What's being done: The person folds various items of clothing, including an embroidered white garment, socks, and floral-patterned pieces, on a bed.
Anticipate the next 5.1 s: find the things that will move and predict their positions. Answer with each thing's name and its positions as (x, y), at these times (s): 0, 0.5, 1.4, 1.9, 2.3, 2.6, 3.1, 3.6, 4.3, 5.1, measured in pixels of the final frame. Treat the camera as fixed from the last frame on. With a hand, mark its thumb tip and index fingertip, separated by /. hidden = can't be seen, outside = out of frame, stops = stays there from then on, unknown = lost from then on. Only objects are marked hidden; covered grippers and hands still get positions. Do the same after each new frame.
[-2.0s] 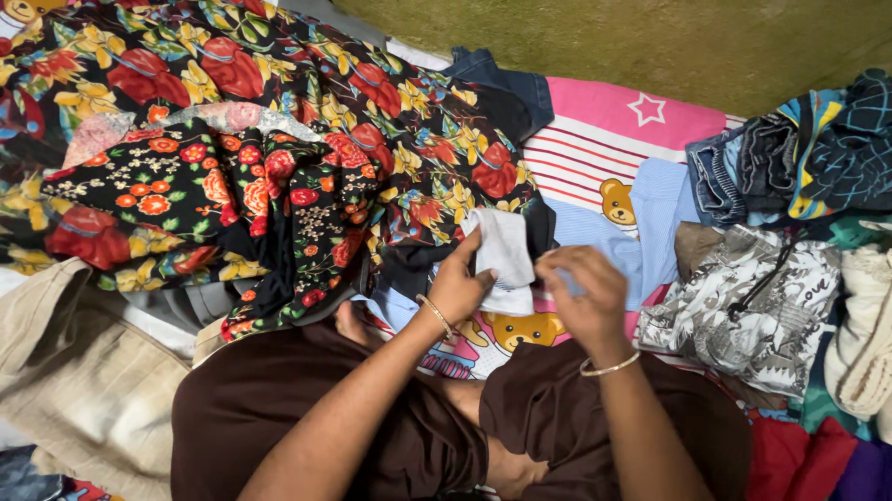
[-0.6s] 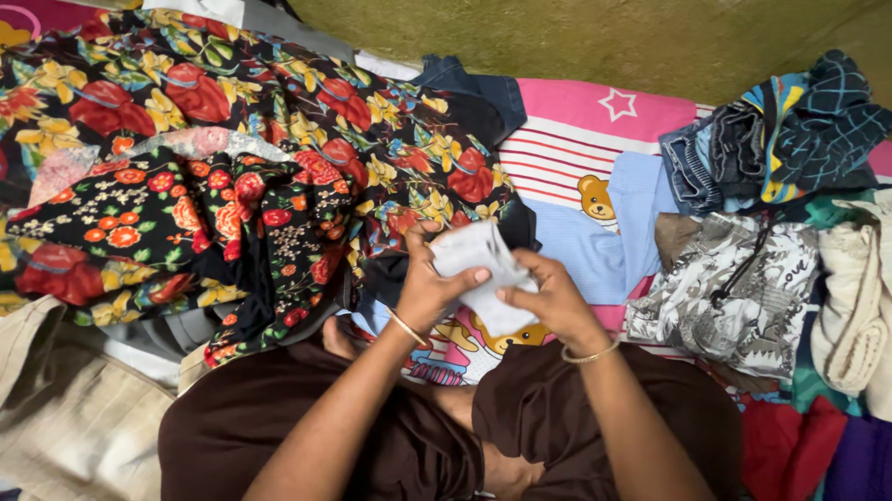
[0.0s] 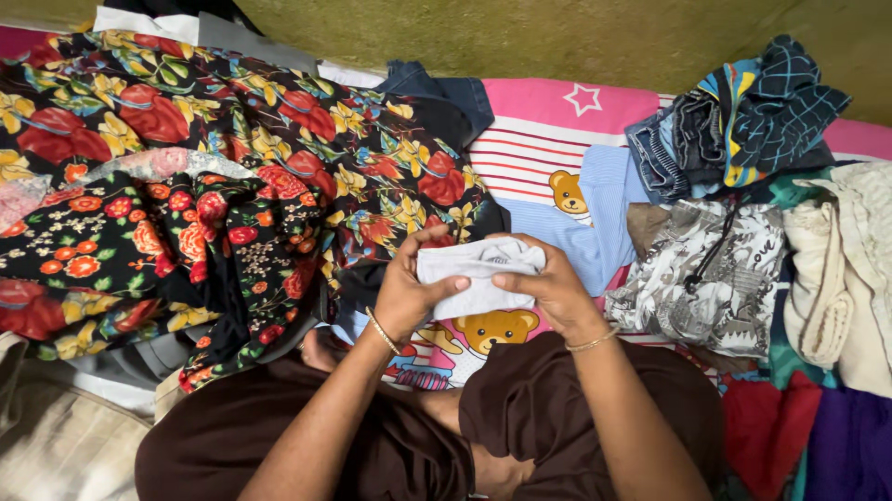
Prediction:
small light gray garment: (478, 276) (486, 265) (769, 175) (784, 128) (777, 137) stops
black floral blouse with gold trim: (188, 250) (188, 250) (188, 250) (188, 250) (188, 250) (188, 250) (190, 224) (421, 258) (427, 254) (397, 281)
left hand: (466, 281)/(447, 229) (456, 279)/(443, 235) (429, 252)/(435, 250) (432, 263)/(439, 255) (436, 257)/(439, 248) (370, 250)/(367, 244) (212, 247)/(175, 275) (445, 310)/(438, 303) (275, 273)/(308, 268) (371, 294)/(372, 287)
right hand: (495, 280)/(492, 244) (505, 273)/(500, 246) (760, 210)/(802, 206) (720, 185)/(769, 148) (515, 271)/(515, 249) (474, 298)/(474, 291) (468, 309)/(467, 301) (459, 316)/(466, 270) (593, 252)/(611, 218) (434, 298)/(449, 282)

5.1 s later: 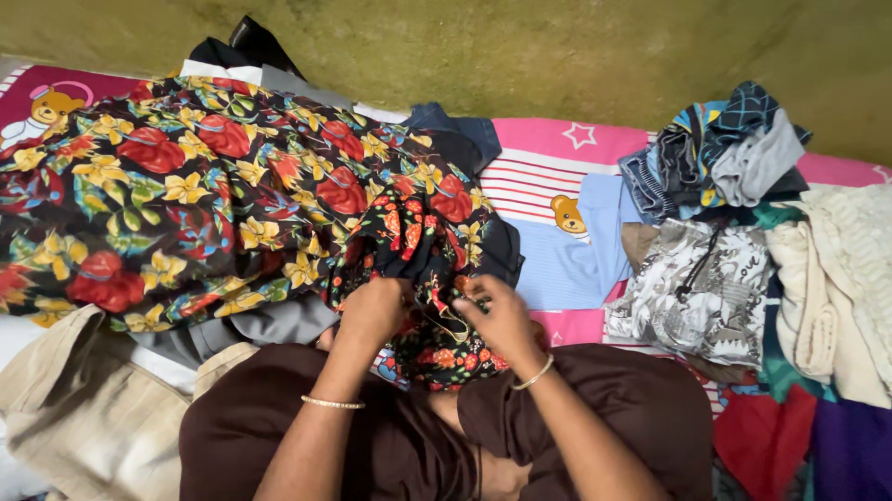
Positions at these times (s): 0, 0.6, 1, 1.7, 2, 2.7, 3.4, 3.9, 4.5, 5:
black floral blouse with gold trim: (422, 289) (420, 294) (428, 296) (538, 375) (485, 394) (461, 199) (460, 210) (453, 207) stops
left hand: (398, 300)/(400, 295) (404, 308)/(405, 302) (424, 291)/(426, 280) outside/(325, 497) (336, 329)/(320, 312) (408, 291)/(415, 290) (432, 309)/(433, 311) (439, 314)/(437, 315) (457, 355)/(464, 345) (465, 293)/(457, 298)
right hand: (455, 304)/(470, 290) (446, 317)/(449, 298) (475, 293)/(483, 279) (740, 338)/(757, 319) (722, 267)/(721, 262) (578, 276)/(573, 270) (525, 309)/(552, 284) (520, 302)/(542, 287) (552, 271)/(563, 270) (554, 274)/(559, 274)

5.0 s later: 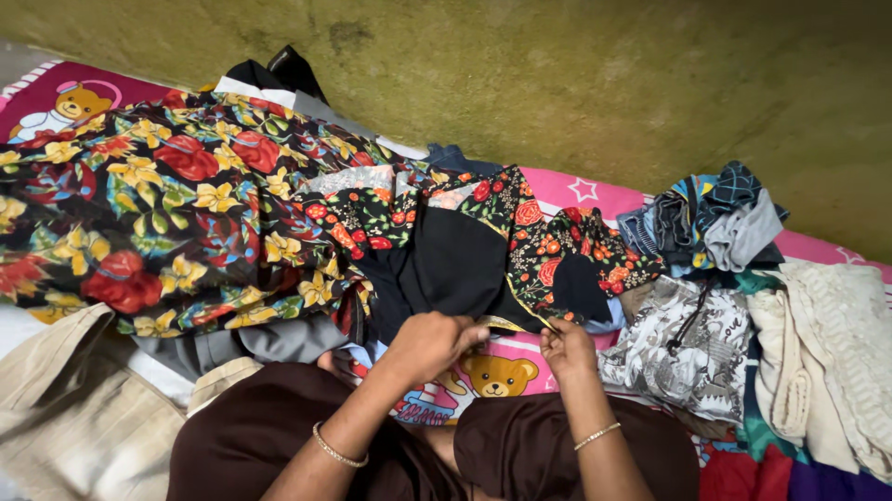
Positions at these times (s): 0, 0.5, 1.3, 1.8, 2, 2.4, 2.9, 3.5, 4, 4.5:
black floral blouse with gold trim: (467, 250) (474, 257) (451, 255) (452, 256) (452, 256) (451, 256) (454, 257) (561, 364) (588, 327) (590, 361)
left hand: (482, 332)/(470, 336) (452, 325)/(451, 314) (475, 339)/(478, 329) (484, 340)/(485, 326) (489, 343)/(492, 331) (486, 340)/(488, 327) (496, 341)/(490, 320) (494, 392)/(493, 365) (464, 340)/(454, 329) (501, 354)/(512, 338)
right hand: (553, 319)/(558, 319) (592, 295)/(600, 303) (493, 338)/(496, 298) (497, 326)/(513, 300) (498, 324)/(513, 292) (507, 325)/(512, 308) (500, 342)/(502, 321) (653, 354)/(667, 344) (755, 319)/(775, 327) (698, 336)/(700, 340)

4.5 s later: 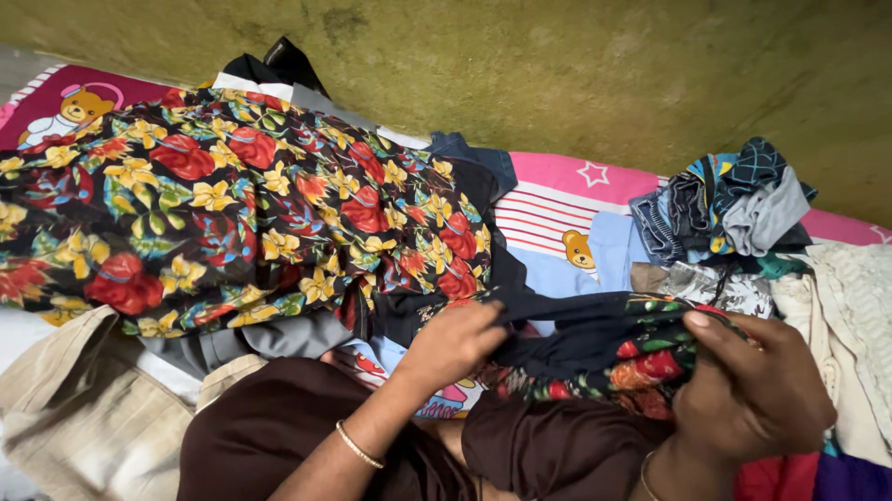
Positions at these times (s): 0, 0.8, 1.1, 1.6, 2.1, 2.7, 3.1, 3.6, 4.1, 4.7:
black floral blouse with gold trim: (585, 345) (531, 365) (572, 347) (592, 332) (609, 341) (613, 342) (624, 333) (571, 310) (583, 132) (503, 288)
left hand: (497, 341)/(508, 324) (513, 369)/(520, 348) (451, 297)/(445, 287) (406, 318)/(419, 295) (434, 348)/(434, 319) (444, 353)/(398, 321) (435, 322)/(426, 320) (333, 244)/(338, 234) (286, 56)/(273, 15) (378, 389)/(398, 367)
right hand: (697, 316)/(698, 321) (575, 422)/(550, 391) (738, 400)/(740, 370) (793, 353)/(809, 346) (825, 336)/(832, 329) (839, 315)/(865, 319) (846, 306)/(864, 312) (780, 315)/(814, 290) (825, 187)/(841, 154) (505, 369)/(497, 331)

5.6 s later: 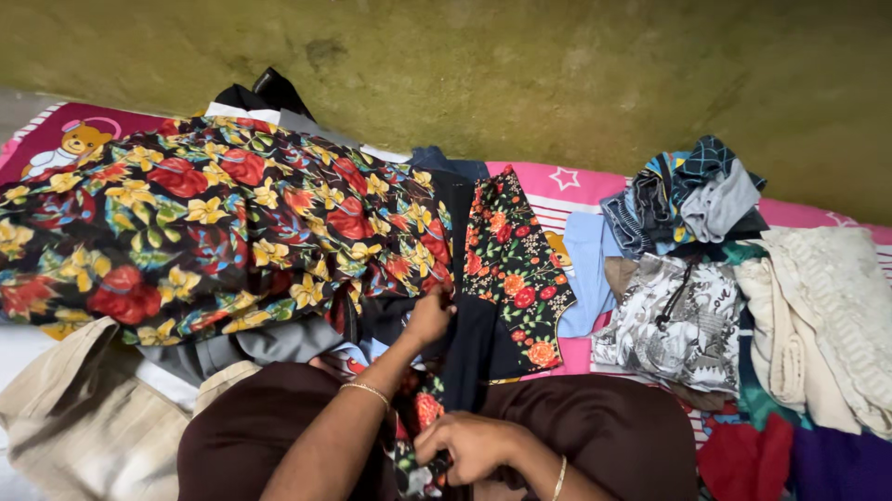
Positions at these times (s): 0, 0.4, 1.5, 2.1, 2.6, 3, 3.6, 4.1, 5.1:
black floral blouse with gold trim: (481, 317) (490, 325) (480, 353) (481, 335) (477, 321) (487, 327) (481, 326) (480, 352) (571, 349)
left hand: (456, 307)/(449, 290) (467, 310)/(452, 295) (462, 339)/(454, 328) (441, 263)/(431, 237) (451, 247)/(442, 254) (450, 241)/(449, 240) (484, 265)/(492, 252) (496, 267)/(502, 259) (521, 387)/(514, 367)
right hand: (449, 484)/(432, 467) (451, 500)/(439, 484) (462, 300)/(458, 289) (440, 291)/(452, 248) (495, 269)/(534, 236) (446, 293)/(466, 238) (515, 263)/(514, 208) (550, 328)/(512, 311) (758, 316)/(721, 274)

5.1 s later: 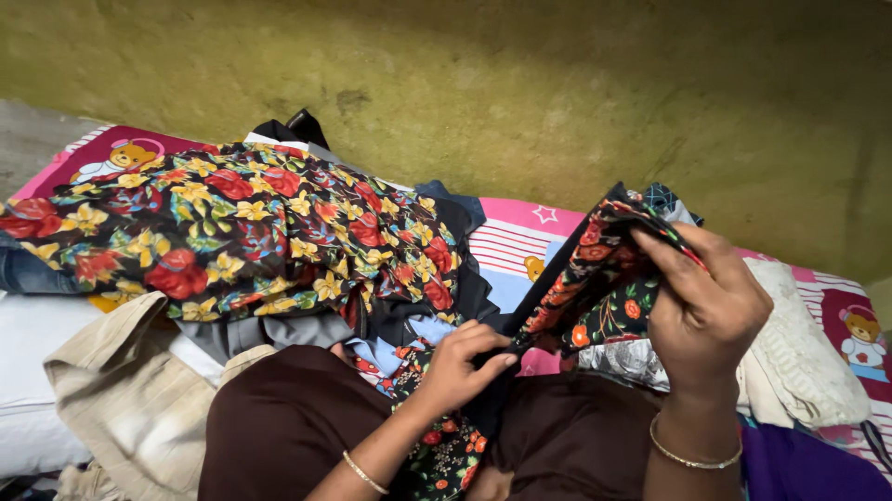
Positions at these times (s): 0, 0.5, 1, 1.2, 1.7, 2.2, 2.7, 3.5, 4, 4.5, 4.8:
black floral blouse with gold trim: (551, 313) (574, 322) (580, 292) (582, 293) (538, 287) (444, 303) (441, 289) (422, 293) (434, 288) (431, 295) (443, 289)
left hand: (510, 362)/(504, 348) (451, 404)/(422, 386) (412, 348)/(420, 321) (403, 339)/(419, 313) (319, 263)/(325, 245) (353, 243)/(336, 220) (342, 243)/(334, 233) (350, 264)/(339, 245) (319, 245)/(329, 236) (342, 251)/(327, 240) (355, 246)/(354, 221)
right hand: (673, 264)/(644, 229) (772, 257)/(754, 211) unknown

